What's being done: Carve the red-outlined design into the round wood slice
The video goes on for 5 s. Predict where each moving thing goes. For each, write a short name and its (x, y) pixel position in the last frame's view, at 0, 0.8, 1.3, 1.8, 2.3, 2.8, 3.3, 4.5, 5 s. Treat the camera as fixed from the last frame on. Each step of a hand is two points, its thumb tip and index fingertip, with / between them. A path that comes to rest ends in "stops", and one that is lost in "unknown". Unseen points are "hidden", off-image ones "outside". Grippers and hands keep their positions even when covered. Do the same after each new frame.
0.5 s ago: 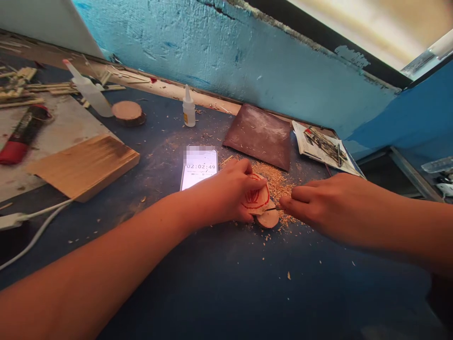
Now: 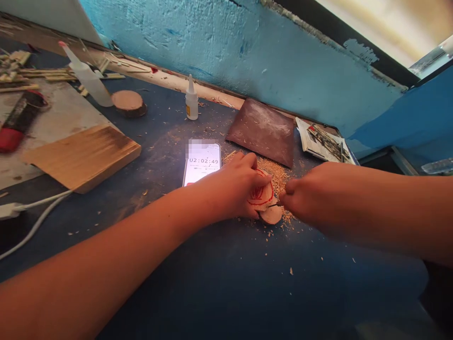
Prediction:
round wood slice with red-outlined design: (260, 192) (260, 192) (261, 193) (260, 192) (261, 192) (260, 192) (260, 191) (254, 191) (250, 193)
right hand: (311, 210)/(312, 220) (297, 209)/(307, 219) (296, 202)/(298, 210) (324, 214)/(303, 220) (312, 209)/(298, 216) (307, 210)/(298, 218) (305, 207)/(303, 216) (317, 170)/(320, 227) (318, 127)/(303, 177)

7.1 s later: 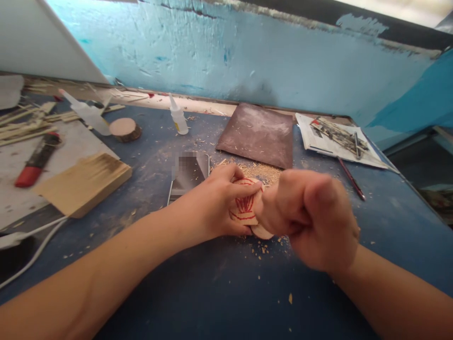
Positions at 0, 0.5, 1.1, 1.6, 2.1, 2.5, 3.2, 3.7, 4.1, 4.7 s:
thin metal carving tool: hidden (261, 215) (259, 221) (269, 211) (275, 209) hidden hidden hidden hidden hidden
left hand: (254, 231)/(260, 204) (250, 231)/(256, 204) (251, 231)/(256, 204) (251, 229)/(261, 196) (248, 228)/(259, 197) (246, 224)/(257, 204) (246, 226)/(264, 195) (248, 226)/(256, 209) (249, 224)/(262, 200) (246, 225)/(260, 198)
right hand: (304, 173)/(306, 235) (269, 119)/(280, 160) (293, 130)/(289, 184) (323, 124)/(325, 195) (338, 122)/(332, 200) (295, 149)/(295, 211) (328, 136)/(323, 207) (317, 168)/(311, 233) (284, 171)/(298, 221) (331, 150)/(330, 216)

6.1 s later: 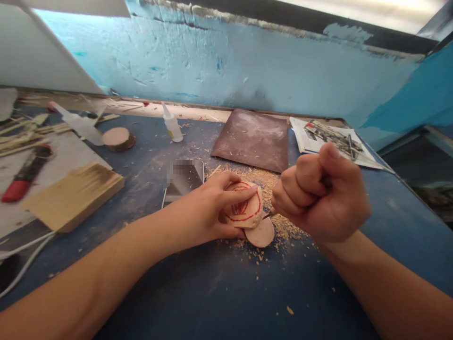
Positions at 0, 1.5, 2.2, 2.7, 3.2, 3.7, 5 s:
thin metal carving tool: (268, 215) hidden hidden hidden hidden hidden (252, 220)
left hand: (240, 232)/(258, 195) (240, 229)/(257, 201) (241, 231)/(255, 208) (240, 232)/(252, 208) (240, 231)/(250, 210) (243, 229)/(255, 206) (241, 231)/(255, 207)
right hand: (329, 132)/(322, 191) (290, 190)/(293, 233) (268, 192)/(277, 231) (331, 163)/(318, 219) (317, 160)/(312, 213) (274, 186)/(278, 230) (283, 171)/(292, 220)

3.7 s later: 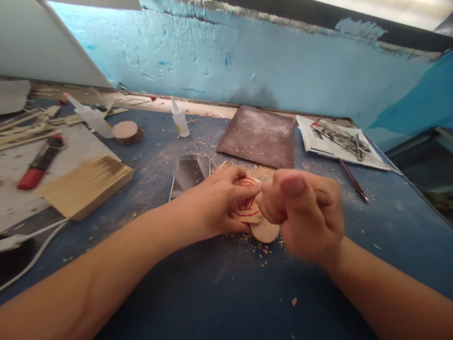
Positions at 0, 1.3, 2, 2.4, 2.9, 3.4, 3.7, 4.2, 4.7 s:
left hand: (248, 223)/(261, 202) (246, 225)/(261, 203) (247, 227)/(265, 195) (247, 228)/(258, 212) (246, 228)/(262, 199) (246, 228)/(264, 195) (249, 232)/(262, 191) (256, 240)/(261, 185) (256, 235)/(263, 192)
right hand: (292, 176)/(290, 223) (300, 163)/(304, 213) (323, 158)/(320, 208) (277, 149)/(290, 198) (310, 163)/(306, 213) (306, 150)/(304, 203) (327, 142)/(318, 203) (317, 163)/(306, 228) (336, 160)/(313, 218)

